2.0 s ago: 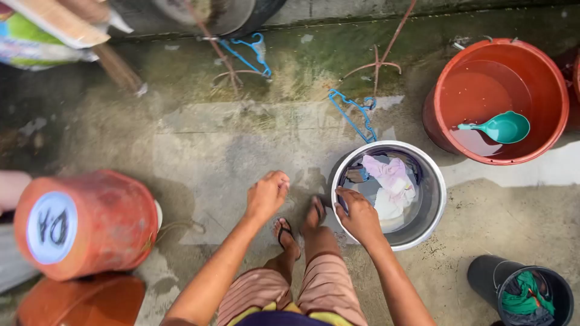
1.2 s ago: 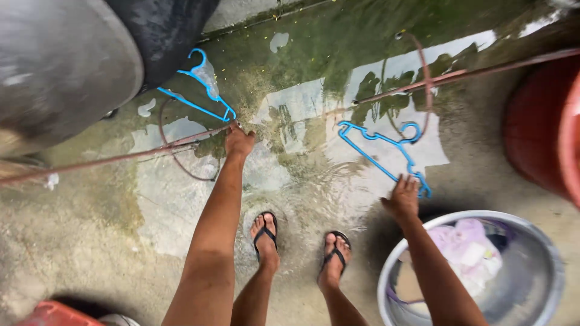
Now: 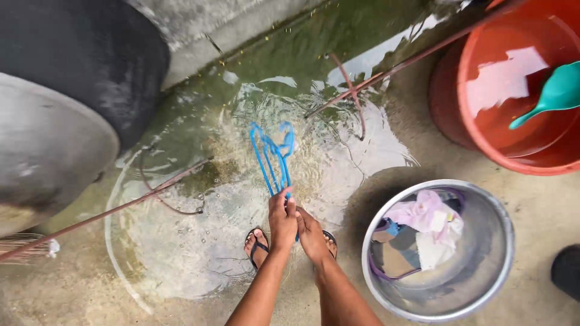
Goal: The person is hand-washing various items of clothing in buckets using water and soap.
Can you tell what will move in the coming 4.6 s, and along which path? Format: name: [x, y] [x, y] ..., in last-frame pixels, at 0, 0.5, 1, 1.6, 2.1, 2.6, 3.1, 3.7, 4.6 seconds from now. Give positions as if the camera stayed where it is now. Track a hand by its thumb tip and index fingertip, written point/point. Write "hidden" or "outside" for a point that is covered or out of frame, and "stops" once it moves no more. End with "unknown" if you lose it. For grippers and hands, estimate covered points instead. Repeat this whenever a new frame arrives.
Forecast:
blue plastic hanger: [266, 161] [309, 252] hidden hidden hidden hidden hidden hidden hidden
blue plastic hanger: [282, 163] [333, 252] hidden hidden hidden hidden hidden hidden hidden
black bucket with wire handle: [567, 272] [567, 272] [567, 272] [567, 272] [567, 272] [567, 272] [567, 272] outside outside
left hand: [291, 197]/[288, 187] [316, 309]/[303, 275] unknown
right hand: [295, 213]/[292, 208] outside unknown

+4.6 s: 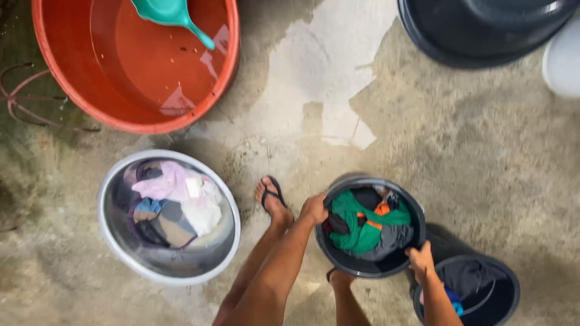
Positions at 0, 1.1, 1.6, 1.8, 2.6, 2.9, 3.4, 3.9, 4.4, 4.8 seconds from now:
green plastic water dipper: [168, 11] [158, 8] [145, 72] [121, 155] [185, 229] stops
black bucket with wire handle: [371, 225] [258, 131] stops
green and orange clothes bundle: [364, 223] [266, 152] [271, 146] [266, 144] [156, 63] [177, 74] stops
dark mixed clothes bundle: [391, 241] [228, 110] [228, 110] [228, 110] [228, 110] [228, 110] [278, 138] [224, 156] [141, 45] [141, 45]
blue and gray garments: hidden hidden hidden hidden hidden hidden hidden [175, 60] [175, 60] [256, 113]
left hand: [326, 212]/[325, 196] [203, 23]/[202, 28] [148, 110]/[135, 96] [151, 175]/[124, 166] [28, 88]/[36, 81] [226, 137]/[218, 131] [269, 138]/[261, 119] [151, 145]/[133, 124] [124, 94]/[107, 72] [263, 122]/[244, 123]
right hand: [406, 248]/[415, 240] [251, 153]/[255, 119] [251, 140]/[261, 122] [258, 146]/[260, 136] unknown

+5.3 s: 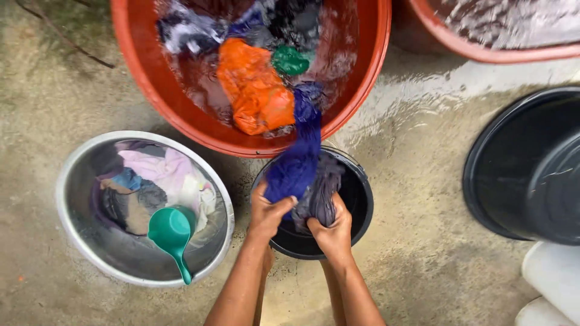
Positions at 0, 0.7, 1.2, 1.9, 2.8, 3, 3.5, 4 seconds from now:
green plastic water dipper: [171, 232] [171, 232] [188, 229] [88, 242] [25, 289] [24, 297] outside outside
blue and gray garments: [304, 177] [259, 28] stops
pink, white and beige undergarments bundle: [154, 186] [154, 186] [154, 186] [148, 191] outside [259, 267] outside hidden
white soap bar: [190, 186] [190, 186] [190, 186] [190, 186] [150, 264] [157, 254] [141, 279] outside
left hand: [295, 198]/[290, 174] [206, 226]/[196, 217] [196, 248]/[177, 253] [100, 266]/[89, 263] [92, 311]/[85, 309] [97, 320]/[79, 311] outside outside
right hand: [312, 216]/[313, 193] [256, 223]/[249, 198] [200, 213]/[206, 185] [175, 197]/[181, 187] outside [288, 282]/[298, 256] outside outside

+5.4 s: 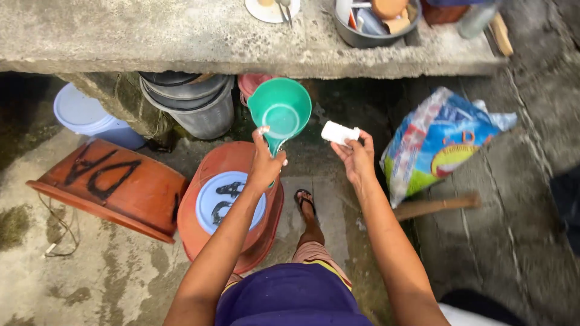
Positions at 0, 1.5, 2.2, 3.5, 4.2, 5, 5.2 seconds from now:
left hand: [283, 149]/[267, 126] outside outside outside outside outside outside
right hand: [348, 138]/[355, 129] outside outside outside outside outside outside

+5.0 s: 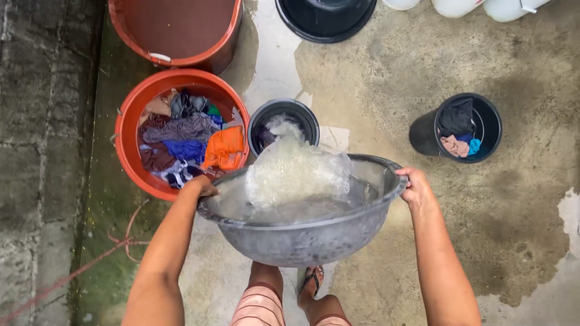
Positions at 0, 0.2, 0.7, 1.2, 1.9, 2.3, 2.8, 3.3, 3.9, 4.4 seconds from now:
silver metal basin: [302, 210] [300, 192] [329, 120] outside outside outside outside outside outside outside
black plastic basin: [325, 16] [325, 16] [325, 16] [325, 16] [325, 16] [325, 16] [325, 16] [325, 16] [318, 28] outside
left hand: [219, 194]/[209, 187] [222, 188]/[214, 188] [238, 131]/[227, 132] [303, 67]/[294, 66] [206, 3]/[208, 10] outside outside outside outside outside
right hand: [399, 172]/[401, 172] [397, 137]/[406, 139] [425, 66]/[428, 64] outside outside outside outside outside [364, 41]/[358, 43] outside

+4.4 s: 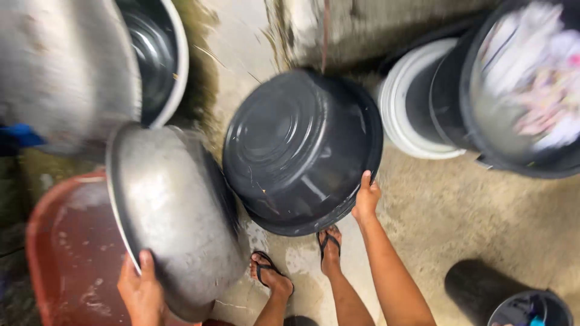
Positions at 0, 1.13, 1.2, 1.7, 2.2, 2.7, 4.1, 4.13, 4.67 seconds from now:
silver metal basin: [177, 217] outside outside outside hidden hidden outside outside outside
black plastic basin: [302, 151] [323, 291] [296, 294] outside hidden hidden outside outside outside
left hand: [149, 252]/[143, 243] outside outside unknown
right hand: [367, 171]/[359, 171] [384, 295]/[391, 228] [351, 320]/[361, 232] outside unknown

